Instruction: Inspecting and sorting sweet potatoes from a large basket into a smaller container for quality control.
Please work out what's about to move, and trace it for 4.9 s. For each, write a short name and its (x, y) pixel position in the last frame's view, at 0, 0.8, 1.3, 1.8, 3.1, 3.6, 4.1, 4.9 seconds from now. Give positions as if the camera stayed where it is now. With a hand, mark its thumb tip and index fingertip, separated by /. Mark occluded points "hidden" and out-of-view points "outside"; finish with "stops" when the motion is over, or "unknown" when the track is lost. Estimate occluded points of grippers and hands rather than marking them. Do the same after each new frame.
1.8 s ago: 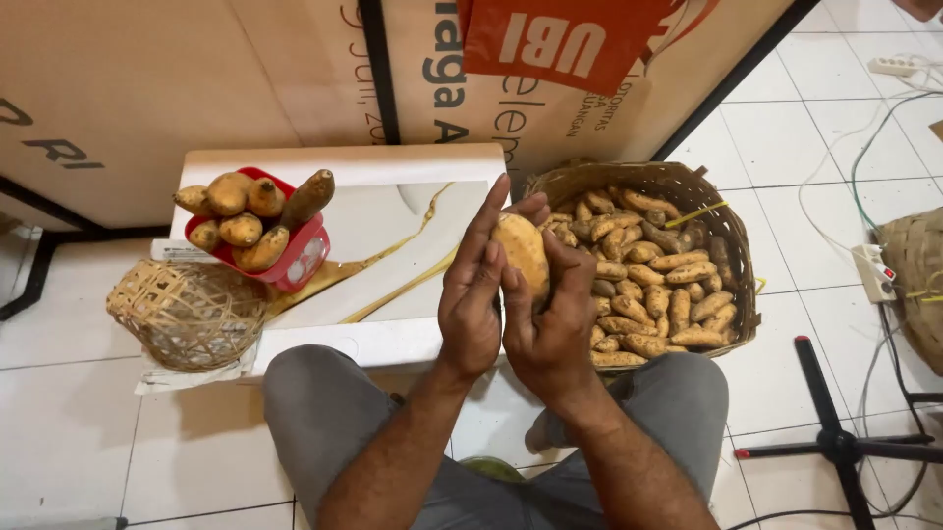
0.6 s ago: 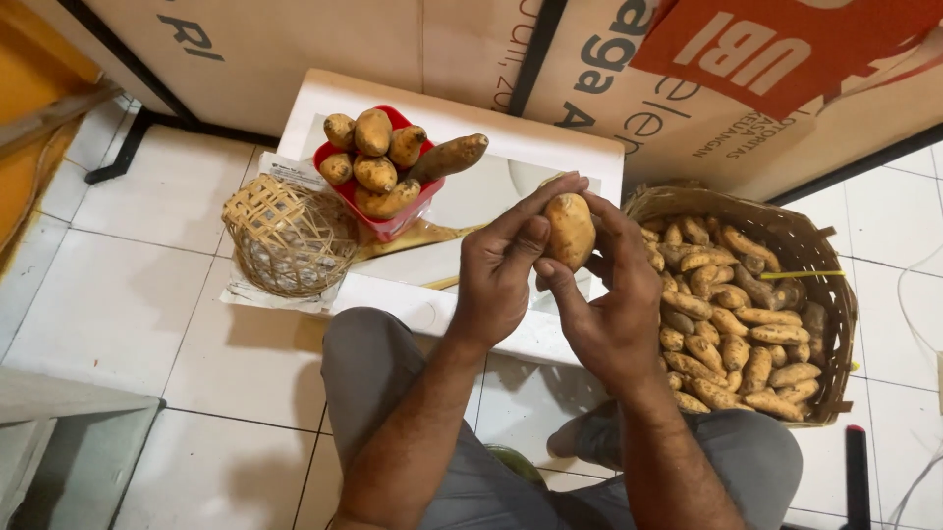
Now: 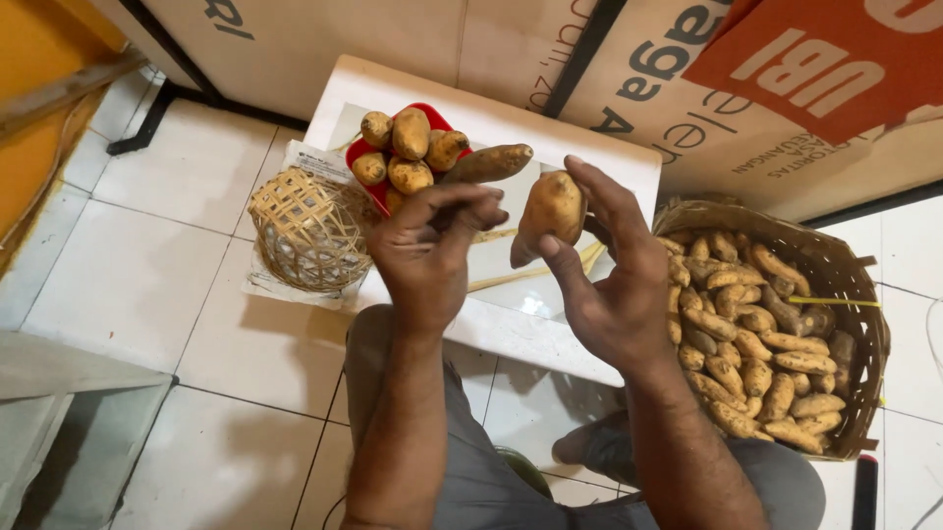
large tapered orange sweet potato: (550, 213) (552, 136) (545, 140) (532, 157) (494, 174) (431, 190) (403, 208) (484, 175)
left hand: (494, 204)/(486, 196) (436, 211)/(414, 160) (436, 216)/(419, 170) (445, 220)/(429, 175) (398, 197)/(388, 157) (386, 191)/(382, 149) (384, 187)/(384, 151) (482, 261)/(398, 129)
right hand: (548, 235)/(574, 158) (550, 166)/(611, 100) (544, 170)/(602, 105) (533, 190)/(585, 125) (499, 210)/(537, 148) (451, 223)/(450, 173) (429, 222)/(395, 197) (501, 215)/(529, 161)

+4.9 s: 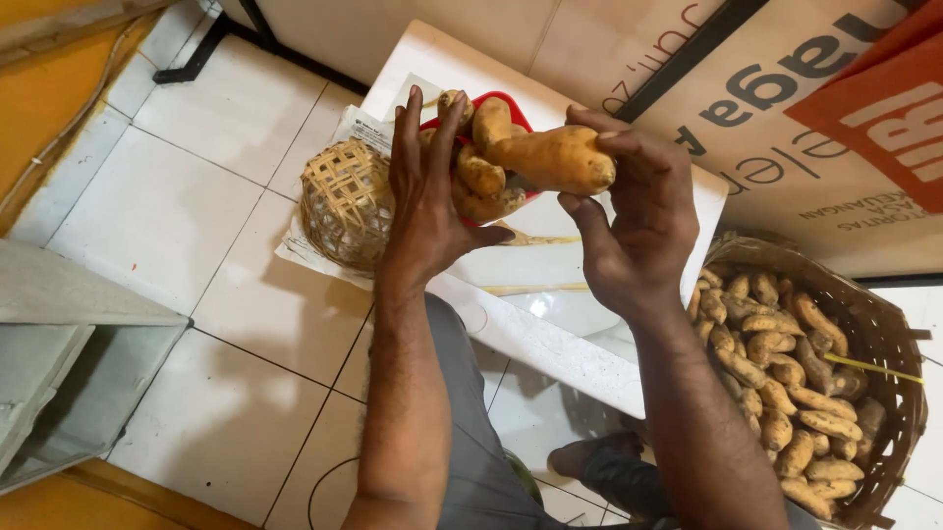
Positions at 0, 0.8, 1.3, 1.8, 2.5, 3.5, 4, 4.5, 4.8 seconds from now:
large tapered orange sweet potato: (556, 158) (592, 211) (555, 205) (529, 201) (537, 180) (536, 184) stops
left hand: (515, 248)/(461, 104) (500, 212)/(487, 112) (501, 213)/(487, 113) (502, 219)/(490, 121) (494, 214)/(489, 121) (492, 211)/(487, 126) (498, 216)/(482, 129) (493, 209)/(482, 127) (491, 205)/(480, 126)
right hand: (561, 200)/(608, 148) (586, 249)/(634, 212) (559, 244)/(584, 204) (521, 227)/(544, 194) (531, 200)/(553, 160) (529, 189)/(571, 142) (520, 191)/(567, 166) (513, 214)/(540, 172) (517, 210)/(537, 167)

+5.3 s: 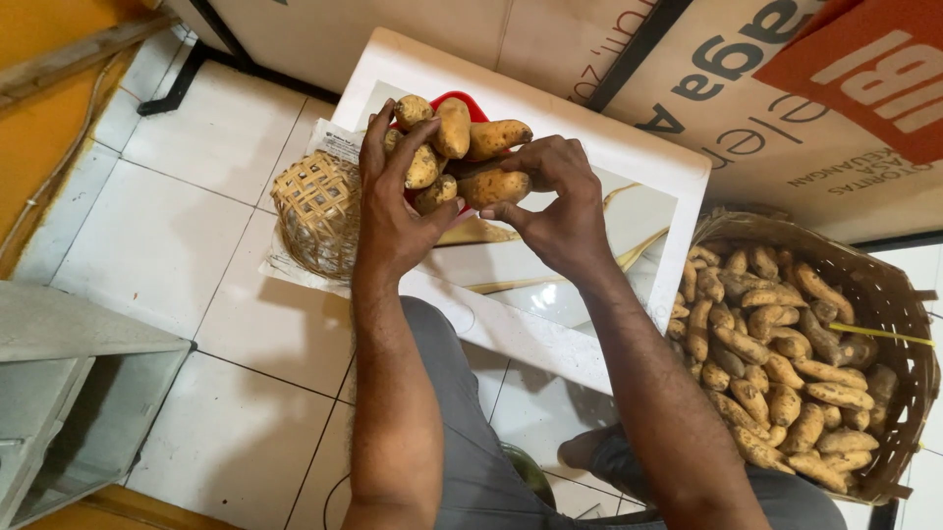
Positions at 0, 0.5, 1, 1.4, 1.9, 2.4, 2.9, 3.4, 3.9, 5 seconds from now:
large tapered orange sweet potato: (494, 185) (494, 193) (484, 207) (486, 206) (514, 205) stops
left hand: (461, 204)/(440, 124) (460, 198)/(439, 121) (456, 193)/(440, 125) (460, 193)/(441, 125) (461, 190)/(433, 124) (534, 185)/(511, 137) (758, 288)/(764, 280) (768, 340)/(784, 306) (720, 365)/(743, 324) (833, 420)/(850, 400)
right hand: (477, 211)/(499, 170) (485, 231)/(495, 177) (480, 232)/(492, 201) (485, 229)/(487, 186) (490, 235)/(501, 186) (574, 254)/(605, 219) (711, 288)/(719, 290) (730, 324)/(739, 323) (758, 343)/(751, 333) (774, 392)/(776, 401)

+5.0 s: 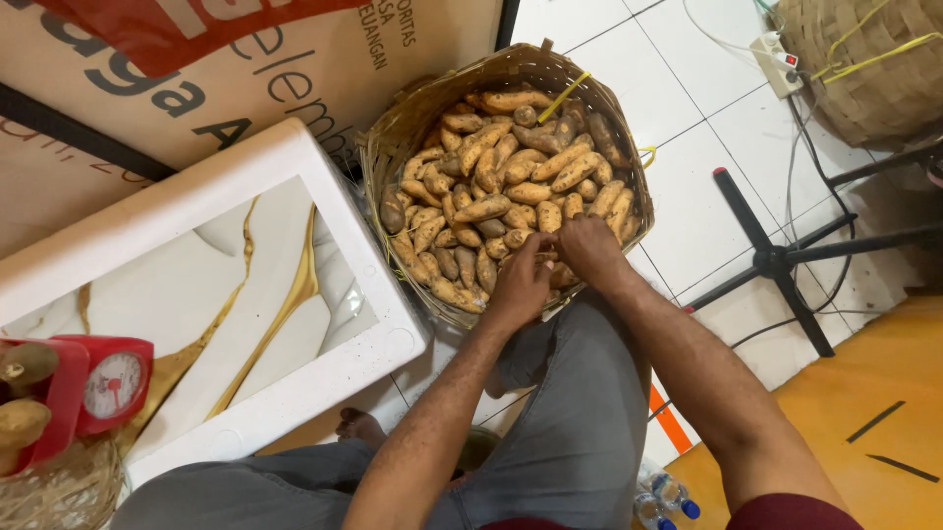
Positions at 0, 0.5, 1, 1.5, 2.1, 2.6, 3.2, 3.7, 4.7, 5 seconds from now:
slender speckled sweet potato: hidden (520, 241) (467, 262) (471, 277) (478, 291) (469, 291) (472, 280) (472, 280) (461, 284) (450, 287)
left hand: (549, 264)/(554, 235) (517, 245)/(516, 218) (466, 263)/(460, 207) (452, 267)/(465, 219) (473, 289)/(481, 245) (459, 284)/(466, 240) (462, 283)/(467, 241) (463, 289)/(468, 245) (453, 290)/(456, 243) (441, 293)/(448, 244)
right hand: (569, 244)/(577, 248) (520, 239)/(517, 227) (473, 221)/(470, 184) (472, 258)/(484, 210) (495, 272)/(504, 230) (484, 272)/(491, 228) (492, 272)/(497, 232) (484, 276)/(491, 235) (478, 269)/(487, 265) (466, 280)/(471, 277)

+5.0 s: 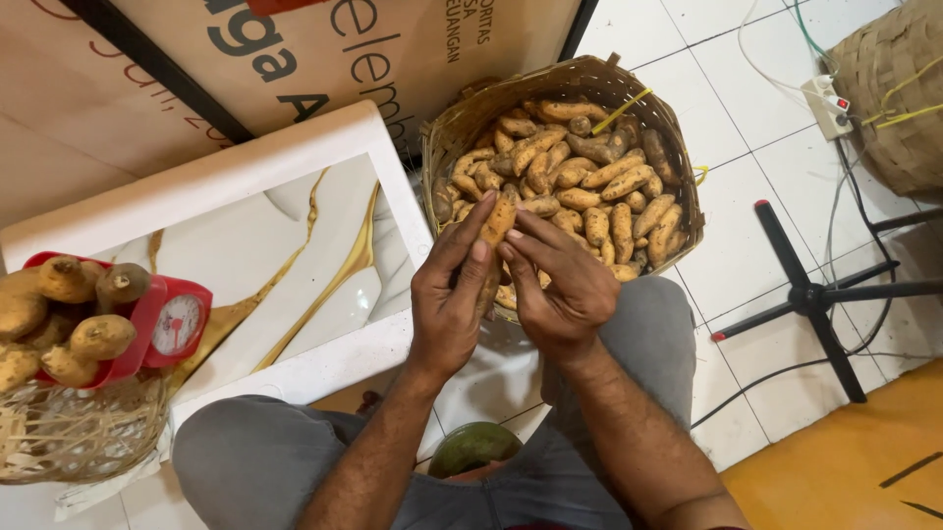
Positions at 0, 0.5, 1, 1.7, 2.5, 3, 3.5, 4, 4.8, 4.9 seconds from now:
slender speckled sweet potato: (492, 246) (495, 237) (493, 237) (492, 233) (495, 228) (494, 228) (498, 233) (504, 232) stops
left hand: (484, 251)/(491, 201) (480, 249)/(486, 204) (482, 245)/(489, 197) (494, 256)/(486, 207) (498, 255)/(490, 204) (493, 250)/(487, 199) (494, 249)/(482, 182) (510, 261)/(499, 204) stops
right hand: (507, 241)/(513, 237) (507, 244)/(513, 237) (507, 243)/(516, 233) (503, 247)/(511, 241) (502, 246)/(519, 230) (501, 242)/(508, 236) (518, 230)/(530, 222) (530, 228)/(543, 217) (532, 219)/(544, 224) (534, 222)/(546, 227)

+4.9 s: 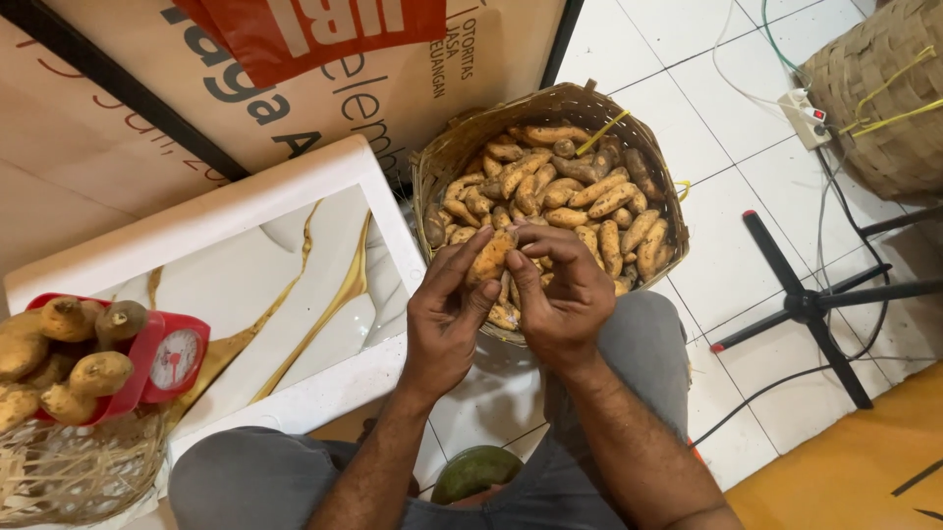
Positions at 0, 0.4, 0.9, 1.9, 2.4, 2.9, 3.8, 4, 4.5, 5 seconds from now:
right hand: (512, 247)/(524, 251) (509, 247)/(521, 243) (521, 246)/(522, 255) (529, 236)/(534, 240) (521, 246)/(528, 238) (525, 240)/(519, 242) (532, 242)/(529, 237) (546, 243)/(526, 249) (526, 243)/(526, 238) (498, 263)/(522, 233)

